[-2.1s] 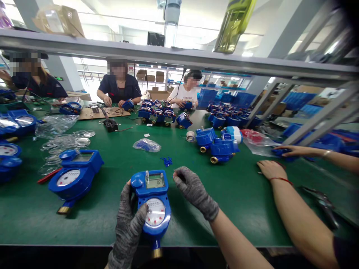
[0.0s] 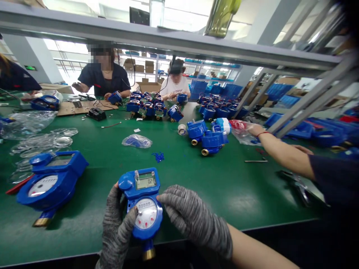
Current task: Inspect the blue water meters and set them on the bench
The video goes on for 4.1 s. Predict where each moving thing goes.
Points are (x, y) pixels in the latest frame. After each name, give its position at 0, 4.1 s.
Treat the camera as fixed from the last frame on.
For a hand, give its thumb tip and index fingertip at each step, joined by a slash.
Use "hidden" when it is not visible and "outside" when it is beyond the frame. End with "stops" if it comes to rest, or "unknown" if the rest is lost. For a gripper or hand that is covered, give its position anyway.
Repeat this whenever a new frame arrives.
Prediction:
right hand: (165, 208)/(158, 200) (168, 162)/(169, 162)

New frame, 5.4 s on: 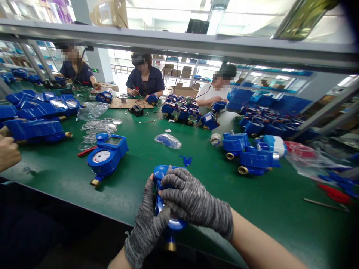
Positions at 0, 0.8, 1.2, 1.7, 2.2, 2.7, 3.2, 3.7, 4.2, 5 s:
blue water meter: (168, 205) (172, 195) (172, 193) stops
right hand: (164, 206)/(161, 199) (194, 167)/(192, 163) (190, 164)/(188, 164) (198, 173)/(197, 172) (193, 169)/(192, 169) (194, 167)/(192, 167) (196, 168)/(195, 168) (196, 171)/(194, 172) (195, 188)/(192, 188) (190, 185)/(184, 185)

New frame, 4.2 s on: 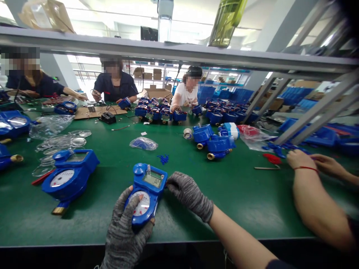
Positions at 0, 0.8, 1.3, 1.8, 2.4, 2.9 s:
blue water meter: (145, 195) (146, 195) (136, 192) (137, 196) (137, 199) (137, 199)
left hand: (147, 214)/(140, 196) (147, 214)/(141, 197) (122, 199)/(119, 187) (125, 178)/(128, 172) stops
right hand: (170, 185)/(168, 185) (163, 183)/(160, 184) (171, 173)/(170, 168) (169, 154)/(171, 154) (172, 179)/(171, 180) (164, 199)/(163, 201)

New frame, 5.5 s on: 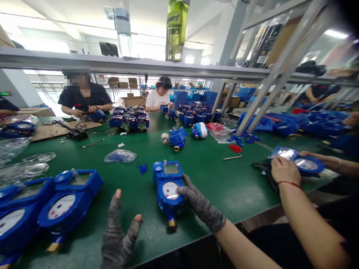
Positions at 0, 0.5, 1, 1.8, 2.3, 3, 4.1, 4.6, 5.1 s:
blue water meter: (169, 187) (132, 222) (132, 221) (132, 221) (131, 220) (132, 221) (130, 221) stops
left hand: (135, 215)/(118, 194) (121, 221)/(107, 201) (119, 222)/(106, 202) (119, 224)/(107, 203) (118, 224)/(106, 203) (117, 226)/(105, 208) (115, 226)/(102, 209) (114, 226)/(101, 209) (116, 226)/(102, 206)
right hand: (179, 187)/(175, 172) (149, 166)/(151, 165) (150, 169)/(152, 169) (148, 193)/(148, 194) (144, 214)/(143, 215) (152, 225)/(146, 220) (147, 171)/(149, 167) (151, 167)/(153, 164) (148, 166)/(148, 167)

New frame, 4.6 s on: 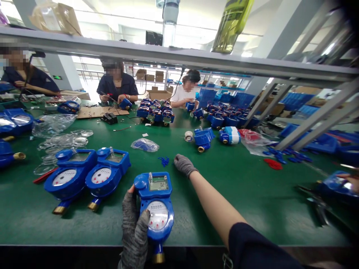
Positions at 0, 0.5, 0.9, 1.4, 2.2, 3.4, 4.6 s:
blue water meter: (156, 206) (156, 205) (155, 211) (155, 213) (155, 212) (154, 208) (152, 198)
left hand: (144, 206)/(132, 187) (146, 205)/(134, 185) (149, 206)/(135, 186) (147, 205)/(133, 186) (149, 205)/(135, 186) (148, 205)/(135, 185) (140, 196)/(137, 186)
right hand: (172, 162)/(174, 159) (171, 160)/(171, 161) (143, 203)/(142, 202) (139, 207)/(140, 203) (140, 208)/(140, 206) (145, 222)/(145, 213) (175, 173)/(175, 173)

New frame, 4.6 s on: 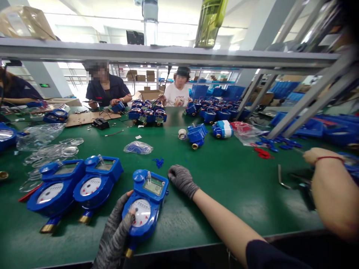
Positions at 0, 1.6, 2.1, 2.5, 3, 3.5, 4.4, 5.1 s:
right hand: (170, 173)/(170, 174) (166, 190)/(165, 187) (162, 199)/(162, 185) (179, 175)/(175, 168) (163, 159)/(165, 157) (163, 160)/(164, 156) (169, 162)/(169, 162) (168, 195)/(166, 194)

